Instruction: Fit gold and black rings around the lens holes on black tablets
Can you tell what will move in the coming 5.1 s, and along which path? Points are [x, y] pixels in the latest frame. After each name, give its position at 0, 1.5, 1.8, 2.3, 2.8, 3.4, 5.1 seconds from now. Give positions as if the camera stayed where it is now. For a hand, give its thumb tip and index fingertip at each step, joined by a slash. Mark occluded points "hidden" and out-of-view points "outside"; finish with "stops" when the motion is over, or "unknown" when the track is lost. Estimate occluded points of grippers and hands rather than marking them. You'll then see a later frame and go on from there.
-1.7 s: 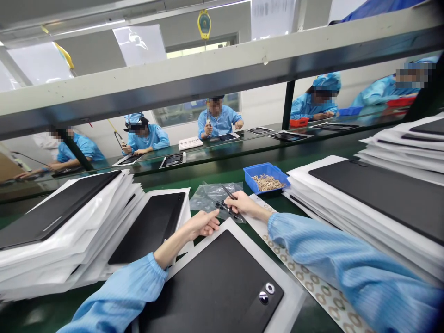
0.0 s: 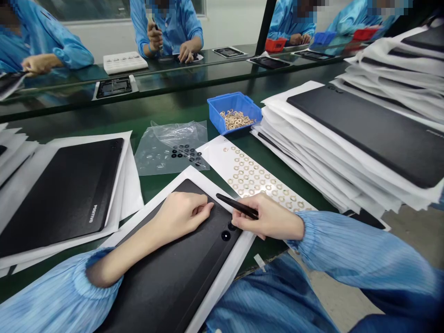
black tweezers: [237, 206] [266, 205] [267, 207] [263, 204] [260, 202] [262, 199] [208, 167]
small black ring: [211, 201] [231, 221] [231, 221] [230, 221] [231, 221] [229, 222] hidden
left hand: [210, 204]/[195, 217] [220, 238]/[234, 228] [219, 239]/[233, 230] [220, 238]/[234, 229] [220, 238]/[234, 230] [219, 234]/[225, 235] unknown
right hand: [235, 222]/[239, 226] [237, 213]/[245, 218] [239, 214]/[248, 218] [237, 215]/[249, 217] [235, 211]/[244, 215] [239, 207]/[246, 216] [206, 181]/[214, 177]

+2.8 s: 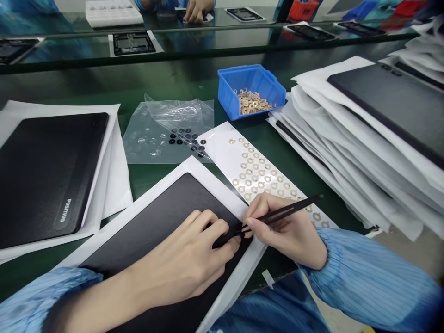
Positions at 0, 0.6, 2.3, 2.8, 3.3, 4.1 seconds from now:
black tweezers: [281, 214] [287, 213] [213, 159] [229, 149] [226, 151] hidden
black tablet with white foam sheet: [161, 256] [161, 256] hidden [21, 127] [54, 166] outside
white sheet of gold rings: [264, 179] [264, 179] [264, 179] [274, 214] [262, 201] [317, 235]
small black ring: [240, 232] [240, 237] hidden outside hidden hidden
left hand: [224, 252]/[242, 241] [224, 247]/[231, 246] unknown
right hand: [246, 220]/[257, 228] [254, 220]/[262, 231] [210, 176]/[220, 173] [215, 153]/[219, 167] [213, 161]/[220, 170] unknown

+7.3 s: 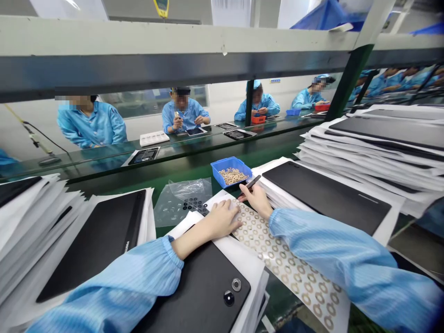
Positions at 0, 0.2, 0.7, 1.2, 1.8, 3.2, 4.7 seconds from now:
black tweezers: [251, 184] [250, 184] [252, 226] [251, 241] [253, 242] [260, 240] [254, 155]
white sheet of gold rings: [281, 257] [280, 255] [271, 250] [257, 251] stops
small gold ring: hidden hidden [242, 265] [238, 281] [238, 280] [238, 277] hidden
left hand: [242, 224]/[240, 211] [242, 224]/[240, 210] [233, 215]/[233, 204] outside/[246, 299] outside/[248, 302] outside/[238, 292] [233, 331]/[232, 294]
right hand: [239, 186]/[238, 187] [238, 186]/[238, 191] [239, 220]/[247, 229] [240, 239]/[244, 253] [239, 242]/[245, 252] [246, 240]/[252, 251] [244, 159]/[247, 161]

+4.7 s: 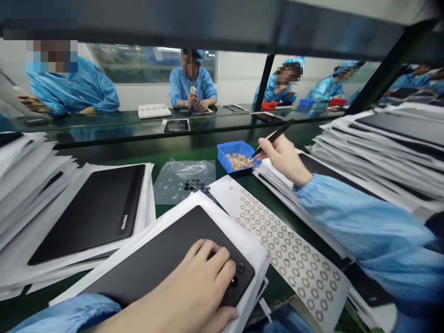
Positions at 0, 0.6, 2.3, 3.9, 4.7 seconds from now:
black tweezers: [272, 139] [202, 171] [205, 172] [196, 174] [240, 245]
clear plastic film with black rings: [184, 181] [184, 181] [185, 169] stops
left hand: [235, 311]/[235, 277] [194, 213]/[196, 210] unknown
right hand: [259, 143]/[263, 146] [201, 175]/[202, 173] [199, 177]/[198, 173] [191, 183]/[191, 182] [240, 264]/[248, 270]

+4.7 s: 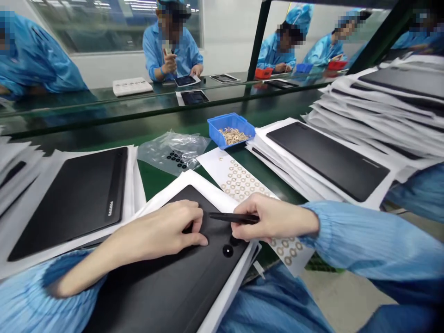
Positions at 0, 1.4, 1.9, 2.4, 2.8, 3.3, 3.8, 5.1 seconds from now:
black tweezers: [234, 217] [239, 182] [228, 187] [221, 184] [255, 155] [275, 160] [250, 142] [246, 198]
black tablet with white foam sheet: [170, 268] [167, 264] [172, 262] [160, 278] [85, 191] [93, 204] [72, 204] [72, 204]
small black ring: [206, 215] [235, 239] [236, 238] [239, 245] hidden hidden hidden hidden
left hand: [206, 240]/[192, 236] [191, 179]/[183, 178] [187, 180]/[182, 178] [180, 181]/[173, 181] [71, 135]/[60, 130] [111, 151]/[103, 145] [232, 185]/[233, 174] [211, 231]/[222, 222]
right hand: [234, 235]/[242, 239] [231, 193]/[237, 198] [221, 197]/[237, 200] [204, 202]/[209, 198] [237, 164]/[241, 194] [252, 160]/[258, 172] [236, 145]/[240, 148] [231, 205]/[237, 208]

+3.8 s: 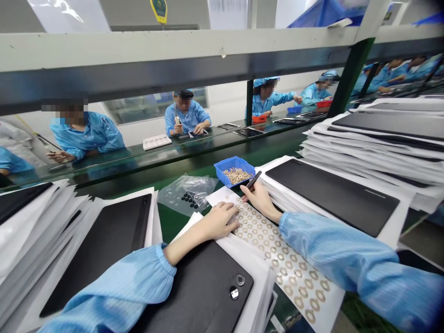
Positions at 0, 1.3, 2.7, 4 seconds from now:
black tweezers: [252, 182] [249, 237] [253, 238] [263, 240]
left hand: [240, 224]/[241, 212] [220, 273]/[230, 263] [227, 307]/[244, 290] [230, 306]/[245, 287]
right hand: [240, 185]/[244, 188] [236, 244]/[244, 248] [236, 254]/[246, 252] [242, 257]/[249, 257]

